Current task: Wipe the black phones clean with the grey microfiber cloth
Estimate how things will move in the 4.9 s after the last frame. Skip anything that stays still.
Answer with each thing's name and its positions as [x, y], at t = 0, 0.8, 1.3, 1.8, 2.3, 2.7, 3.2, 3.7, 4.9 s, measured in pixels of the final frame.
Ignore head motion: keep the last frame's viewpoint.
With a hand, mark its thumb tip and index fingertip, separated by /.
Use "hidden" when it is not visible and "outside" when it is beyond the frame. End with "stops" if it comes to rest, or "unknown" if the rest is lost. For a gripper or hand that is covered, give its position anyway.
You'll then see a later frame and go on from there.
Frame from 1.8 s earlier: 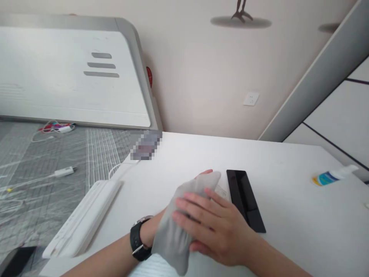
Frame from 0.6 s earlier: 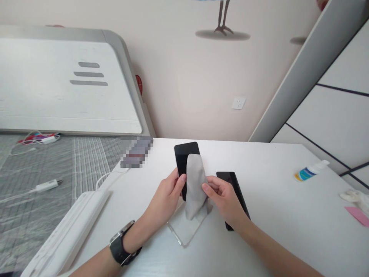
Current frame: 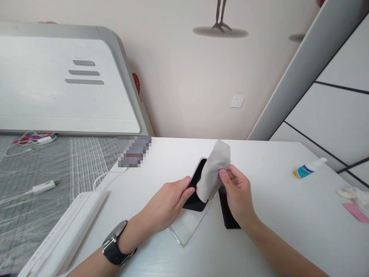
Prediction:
grey microfiber cloth: [212, 171] [203, 182] [204, 181] [206, 182] [207, 185] [209, 184] [211, 190] [208, 191] [200, 196]
black phone with lilac back: [198, 185] [186, 172] [188, 175] [189, 177] [188, 178] [190, 182] [190, 184] [188, 186] [185, 172]
left hand: [196, 188]/[190, 198] [179, 169]/[177, 160] [180, 170]/[179, 161] [181, 172]/[178, 162] [180, 172]/[177, 162] [181, 181]/[176, 166] [180, 185]/[174, 167] [179, 188]/[174, 175] [182, 173]/[184, 161]
right hand: [218, 170]/[214, 172] [207, 177]/[202, 174] [213, 170]/[216, 185] [212, 172]/[218, 188] [213, 171]/[219, 187] [215, 171]/[220, 187] [215, 172]/[222, 190] [211, 176]/[209, 186] [203, 183]/[198, 188]

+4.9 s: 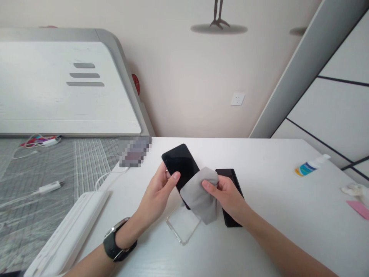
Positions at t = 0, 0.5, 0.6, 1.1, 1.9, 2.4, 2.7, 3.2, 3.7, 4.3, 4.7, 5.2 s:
grey microfiber cloth: [199, 195] [206, 189] [204, 191] [220, 169] [204, 187] [207, 201] [208, 187] [205, 187] [208, 186] [200, 194] [196, 199] [200, 203]
black phone with lilac back: [184, 171] [194, 195] [192, 196] [196, 181] [188, 169] [197, 194] [202, 183] [190, 171] [188, 179] [188, 171] [189, 173] [188, 196]
left hand: [181, 172]/[183, 161] [193, 183]/[195, 166] [191, 180]/[193, 167] [195, 183]/[193, 172] [181, 167]/[179, 165] [195, 183]/[194, 186] [205, 202]/[205, 183] [179, 166]/[178, 174] [188, 174]/[179, 180] [184, 170]/[173, 181] [193, 179]/[190, 180] [192, 180]/[184, 195]
right hand: [203, 181]/[199, 187] [205, 180]/[201, 177] [201, 188]/[200, 175] [223, 162]/[217, 161] [206, 178]/[208, 185] [204, 178]/[201, 192] [209, 176]/[208, 176] [203, 181]/[201, 179] [203, 180]/[204, 174] [198, 188]/[202, 195] [199, 186]/[195, 185] [198, 186]/[199, 191]

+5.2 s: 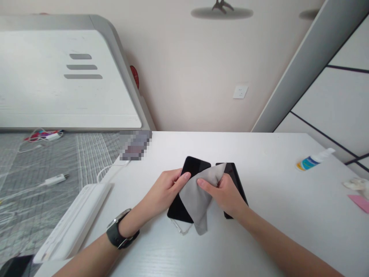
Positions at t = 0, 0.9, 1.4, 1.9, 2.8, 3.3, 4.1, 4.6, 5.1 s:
grey microfiber cloth: [199, 195] [207, 182] [200, 190] [199, 193] [196, 179] [196, 194] [207, 185] [208, 181] [203, 182]
black phone with lilac back: [187, 189] [193, 168] [188, 174] [190, 168] [180, 161] [190, 166] [202, 179] [187, 184] [190, 180]
left hand: [191, 173]/[183, 188] [181, 160]/[177, 166] [182, 163]/[179, 176] [192, 171]/[190, 175] [180, 169]/[179, 170] [189, 172]/[190, 175] [202, 185]/[208, 177] [189, 171]/[192, 172] [200, 182]/[205, 174]
right hand: [197, 179]/[198, 184] [204, 173]/[205, 168] [200, 178]/[203, 174] [202, 172]/[201, 174] [204, 172]/[200, 174] [197, 179]/[203, 190] [211, 167]/[210, 164] [208, 165]/[206, 167] [207, 174]/[211, 149]

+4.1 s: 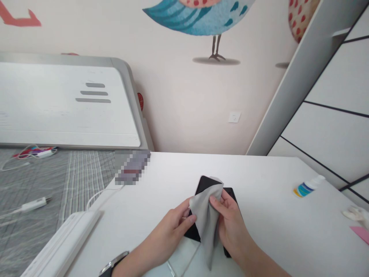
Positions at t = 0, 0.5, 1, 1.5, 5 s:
grey microfiber cloth: [206, 215] [208, 210] [202, 211] [199, 217] [180, 235]
black phone with lilac back: [201, 208] [185, 214] [189, 210] hidden hidden
left hand: [202, 215]/[208, 205] [189, 198]/[191, 199] [199, 212]/[204, 202] [211, 235]/[209, 225] [176, 202]/[191, 208]
right hand: [211, 195]/[209, 190] [208, 192]/[205, 193] [207, 202]/[211, 175] [201, 209]/[194, 185] [170, 248]/[175, 195]

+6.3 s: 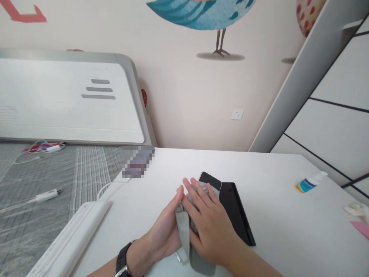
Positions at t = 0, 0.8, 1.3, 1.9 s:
grey microfiber cloth: [195, 227] [195, 224] [193, 223] [192, 215]
black phone with lilac back: [206, 189] [210, 187] [204, 185] [194, 183]
left hand: [186, 186]/[210, 190] [187, 188]/[202, 184] [183, 187]/[195, 184] [183, 182]/[192, 179]
right hand: [192, 217]/[182, 187] [183, 218]/[182, 185] [181, 228]/[178, 192] [194, 214]/[204, 181]

